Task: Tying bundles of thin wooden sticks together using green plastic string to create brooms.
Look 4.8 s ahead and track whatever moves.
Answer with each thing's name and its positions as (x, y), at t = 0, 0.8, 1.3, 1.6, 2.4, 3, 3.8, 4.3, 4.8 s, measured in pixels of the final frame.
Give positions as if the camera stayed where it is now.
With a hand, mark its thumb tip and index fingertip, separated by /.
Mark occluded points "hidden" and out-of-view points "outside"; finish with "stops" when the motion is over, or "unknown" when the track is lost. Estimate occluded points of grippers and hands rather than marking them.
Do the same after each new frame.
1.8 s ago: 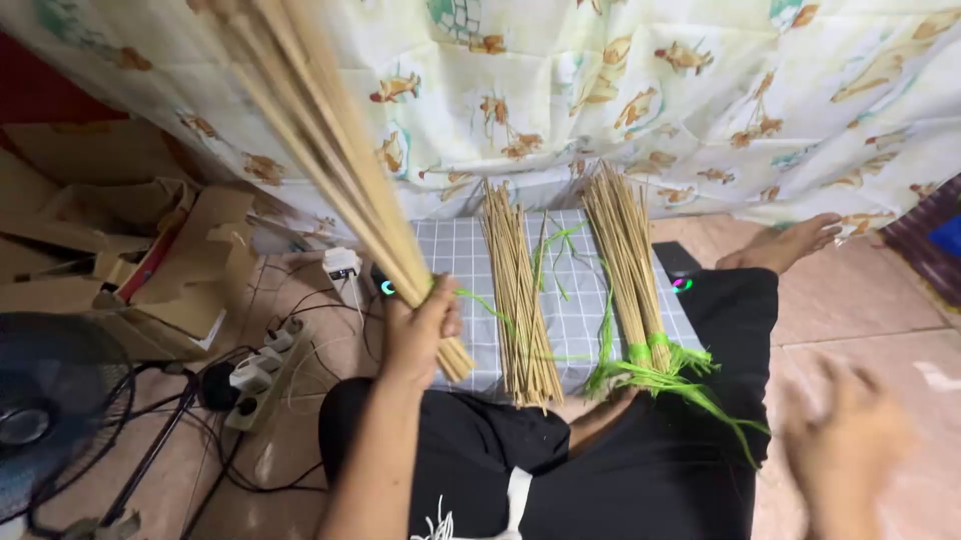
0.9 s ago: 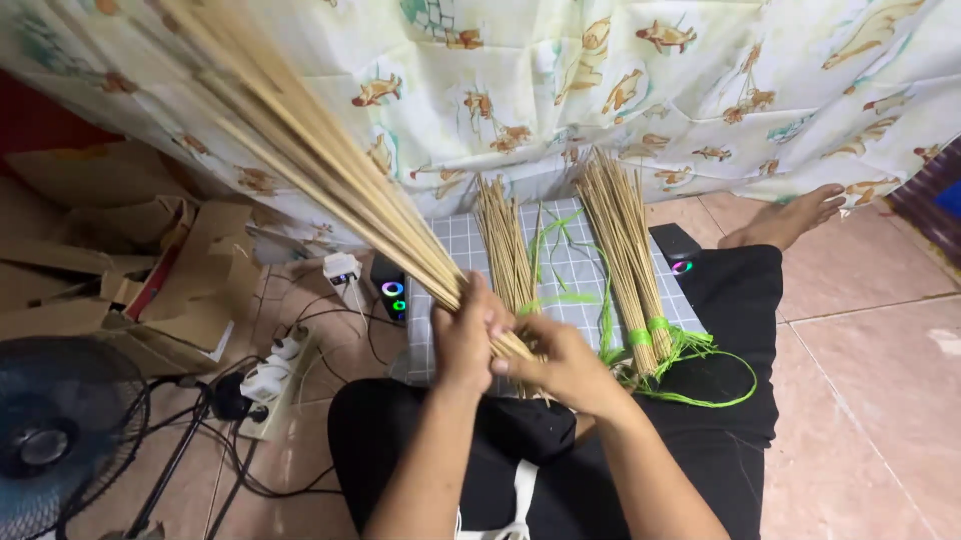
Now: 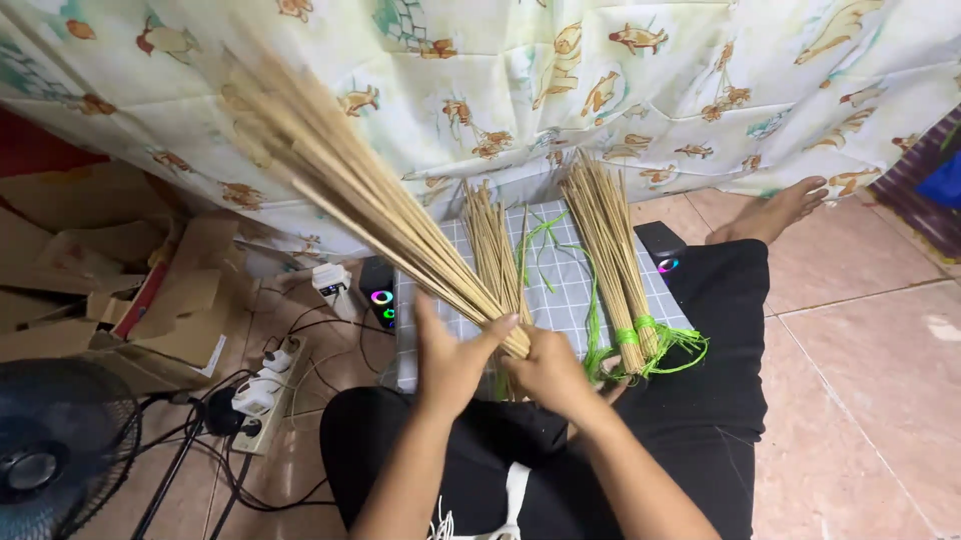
bundle of thin wooden sticks: (390, 218) (330, 335) (393, 420) (407, 434) (373, 406) (389, 404) (418, 380) (350, 375) (335, 355)
green plastic string: (619, 375) (670, 366) (542, 312) (516, 332) (527, 346) (565, 320) (531, 312) (505, 343) (580, 353)
left hand: (519, 321)/(432, 271) (484, 367)/(481, 356) (502, 409)/(488, 402) (527, 417)/(510, 384) (505, 397)/(496, 400) (527, 421)/(515, 414) (514, 378)/(530, 380) (476, 344)/(466, 345) (520, 335)/(521, 358)
right hand: (499, 365)/(504, 349) (532, 389)/(530, 343) (559, 311)/(557, 300) (533, 339)/(533, 295) (575, 324)/(541, 317) (557, 338)/(559, 343) (536, 382)/(517, 394) (531, 419)/(518, 414) (557, 350)/(551, 352)

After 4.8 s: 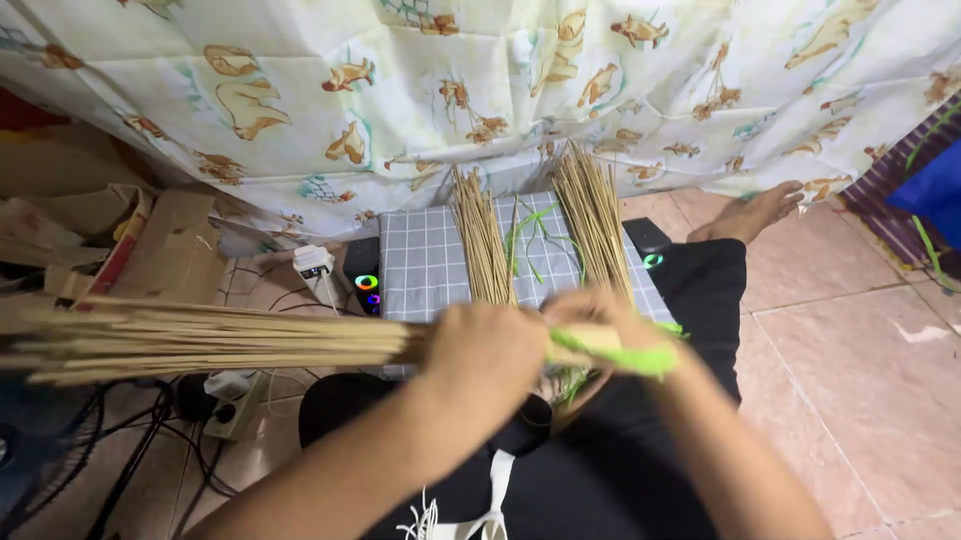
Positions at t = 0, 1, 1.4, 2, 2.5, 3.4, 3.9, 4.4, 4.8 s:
bundle of thin wooden sticks: (323, 341) (346, 354) (350, 333) (339, 348) (370, 374) (389, 408) (487, 427) (503, 408) (511, 417)
green plastic string: (571, 345) (570, 383) (568, 381) (563, 365) (548, 361) (560, 415) (543, 341) (532, 310) (540, 308)
left hand: (512, 326)/(512, 349) (535, 361)/(525, 367) (554, 372)/(524, 362) (534, 352)/(520, 347) (516, 366)/(505, 363) (525, 416)/(530, 414) (536, 328)/(553, 326) (530, 280)/(538, 289) (518, 287)/(527, 294)
right hand: (549, 341)/(542, 344) (570, 344)/(563, 342) (571, 325)/(570, 326) (567, 405)/(545, 388) (553, 416)/(559, 427) (582, 378)/(576, 388) (555, 349)/(557, 358) (545, 313)/(555, 339) (586, 328)/(557, 324)

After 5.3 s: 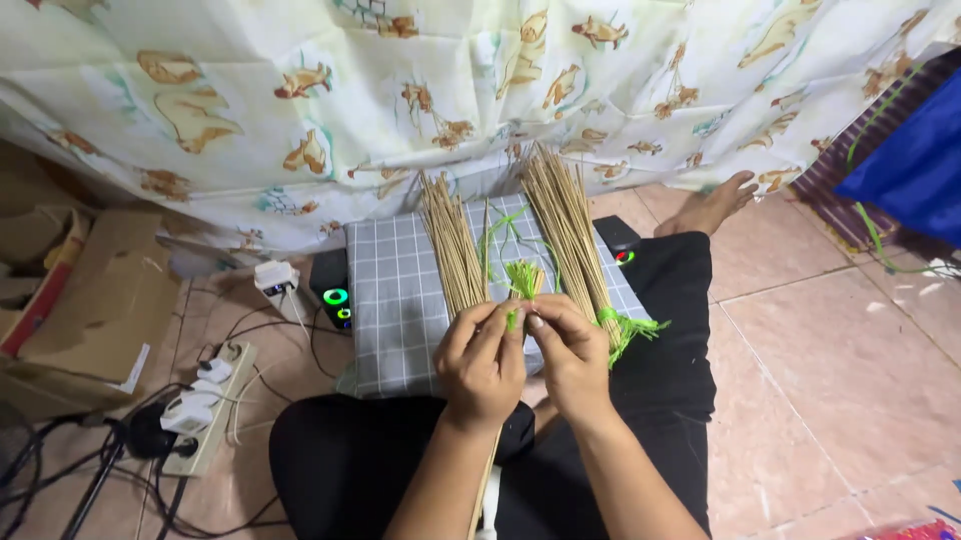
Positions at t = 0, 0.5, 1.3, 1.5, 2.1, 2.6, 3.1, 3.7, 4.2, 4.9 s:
bundle of thin wooden sticks: (497, 435) (490, 437) (493, 406) (488, 408) (485, 423) (479, 406) (474, 417) (480, 412) (480, 419) (492, 416)
green plastic string: (520, 293) (527, 308) (531, 328) (538, 312) (552, 289) (536, 299) (543, 281) (538, 292) (533, 287) (534, 317)
left hand: (517, 310)/(521, 307) (540, 324)/(538, 305) (520, 289)/(518, 310) (520, 291)/(526, 314) (520, 316)/(517, 327) (491, 292)/(497, 297) (519, 291)/(513, 295) (512, 294)/(522, 278) (505, 313)/(526, 308) (517, 326)/(534, 320)
right hand: (532, 318)/(519, 310) (522, 315)/(518, 310) (522, 330)/(514, 326) (547, 309)/(534, 315) (544, 295)/(540, 305) (538, 301)/(529, 304) (533, 287)/(524, 296) (543, 278)/(533, 282) (522, 293)/(517, 285) (547, 340)/(566, 301)

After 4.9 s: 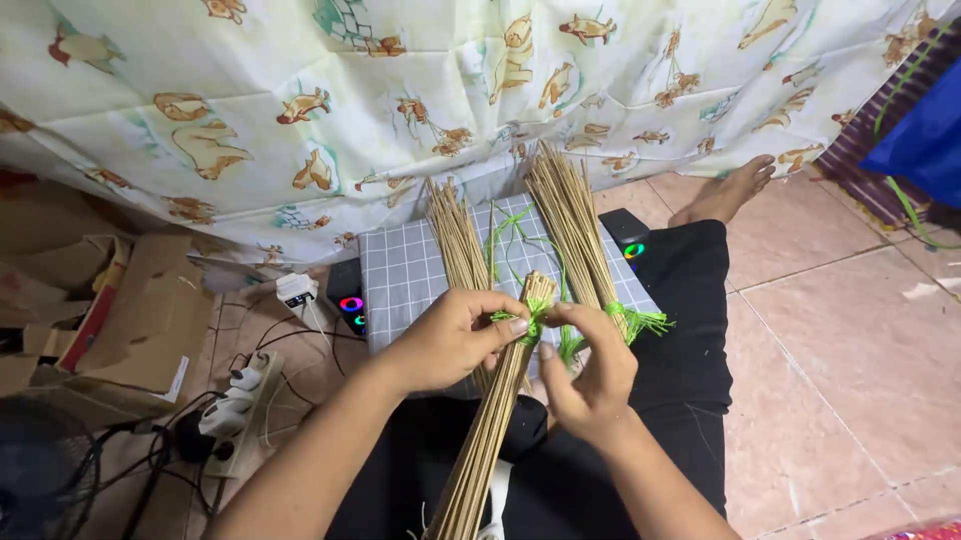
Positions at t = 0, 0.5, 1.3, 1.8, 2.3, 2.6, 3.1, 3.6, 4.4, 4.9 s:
bundle of thin wooden sticks: (491, 417) (481, 422) (475, 416) (480, 428) (646, 239) (647, 264) (568, 252) stops
green plastic string: (530, 320) (523, 304) (513, 320) (523, 324) (761, 356) (676, 393) (637, 347) (599, 303) stops
left hand: (515, 329)/(532, 322) (516, 312)/(527, 311) (495, 294)/(493, 285) (492, 330)/(502, 340) (286, 415)/(290, 410) (362, 419)/(357, 416) (395, 396)/(375, 380) (432, 361)/(415, 341) (445, 364)/(427, 337) (445, 367)/(412, 332)
right hand: (543, 341)/(559, 302) (539, 303)/(528, 300) (555, 342)/(551, 333) (518, 387)/(498, 349) (736, 355)/(757, 331) (669, 340)/(686, 300) (570, 287)/(585, 266) (521, 343)/(519, 317) (521, 342)/(517, 317) (525, 346)/(534, 296)

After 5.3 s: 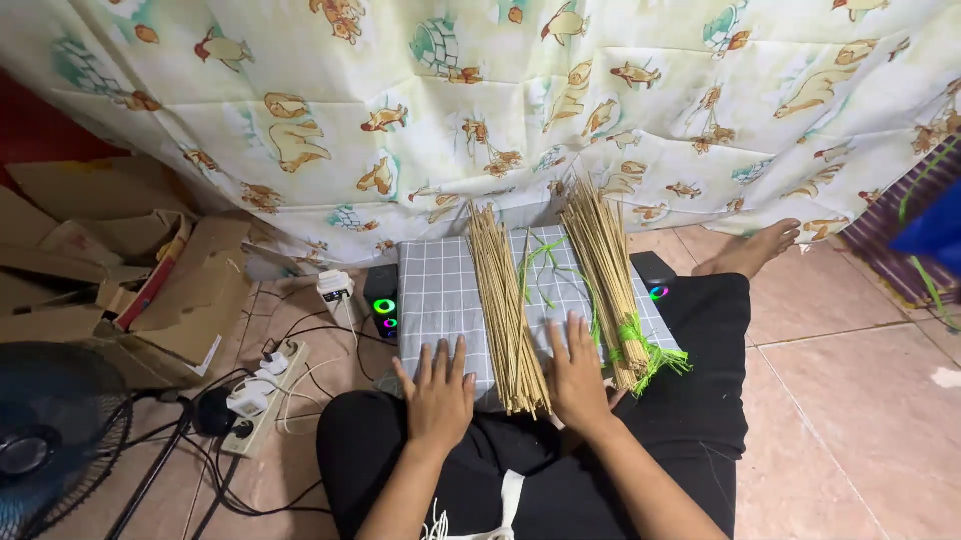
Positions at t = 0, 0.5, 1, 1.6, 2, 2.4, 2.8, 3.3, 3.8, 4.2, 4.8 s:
bundle of thin wooden sticks: (505, 312) (505, 312) (505, 312) (510, 303) (506, 313) (469, 281) (483, 255) (503, 210) (549, 217) (540, 214) (515, 224)
left hand: (473, 377)/(460, 339) (476, 377)/(464, 349) (470, 368)/(463, 354) (516, 357)/(517, 372) (511, 343)/(490, 346) (515, 345)/(523, 326) (562, 358)/(548, 319) (528, 293)/(529, 287) (524, 328)/(524, 321) (524, 323)/(522, 337) (521, 320)/(530, 309)
right hand: (546, 363)/(553, 323) (543, 362)/(557, 319) (528, 355)/(554, 335) (511, 384)/(528, 347) (512, 412)/(521, 367) (517, 421)/(511, 370) (523, 411)/(516, 390) (528, 368)/(542, 337) (478, 285)/(506, 287) (486, 305)/(497, 290) (571, 326)/(569, 328)

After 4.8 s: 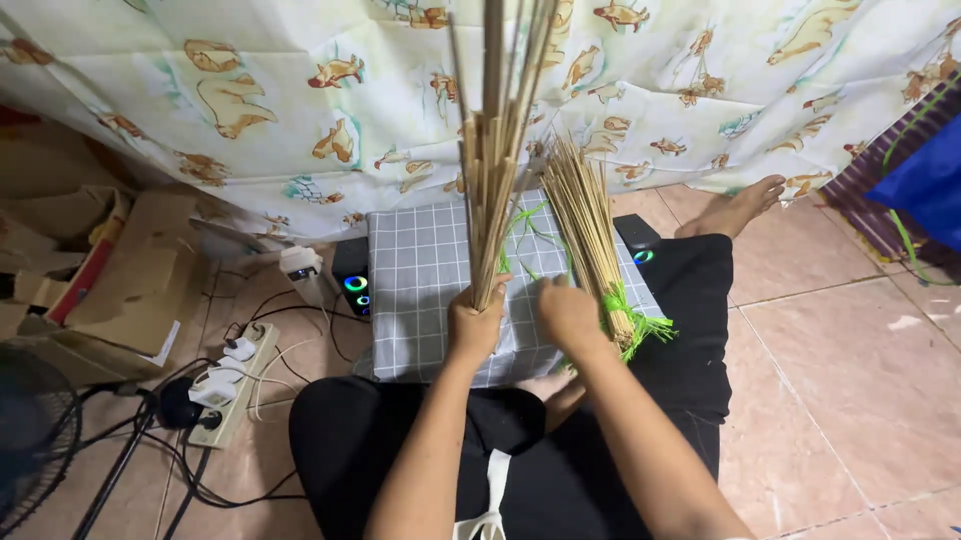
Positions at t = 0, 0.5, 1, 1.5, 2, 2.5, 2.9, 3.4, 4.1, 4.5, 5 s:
bundle of thin wooden sticks: (490, 187) (467, 185) (464, 180) (464, 187) (432, 197) (322, 167) (425, 172) (461, 278) (449, 270) stops
green plastic string: (538, 233) (530, 245) (535, 308) (539, 227) (543, 253) (511, 277) (534, 269) (552, 274) (541, 265) (530, 262) (526, 294)
left hand: (500, 291)/(509, 279) (495, 292)/(505, 280) (492, 292)/(497, 273) (539, 300)/(540, 310) (512, 279)/(526, 287) (426, 229)/(443, 236) (498, 275)/(506, 279) (494, 319)/(491, 341) (452, 316)/(432, 285) (527, 264)/(533, 275) (514, 254)/(539, 295)
right hand: (552, 293)/(550, 295) (561, 322)/(546, 305) (579, 351)/(545, 342) (569, 226)/(570, 213) (550, 305)/(534, 275) (565, 317)/(551, 300) (501, 315)/(501, 259) (587, 287)/(575, 275) (559, 290)/(564, 253) (521, 310)/(512, 302) (541, 321)/(501, 240)

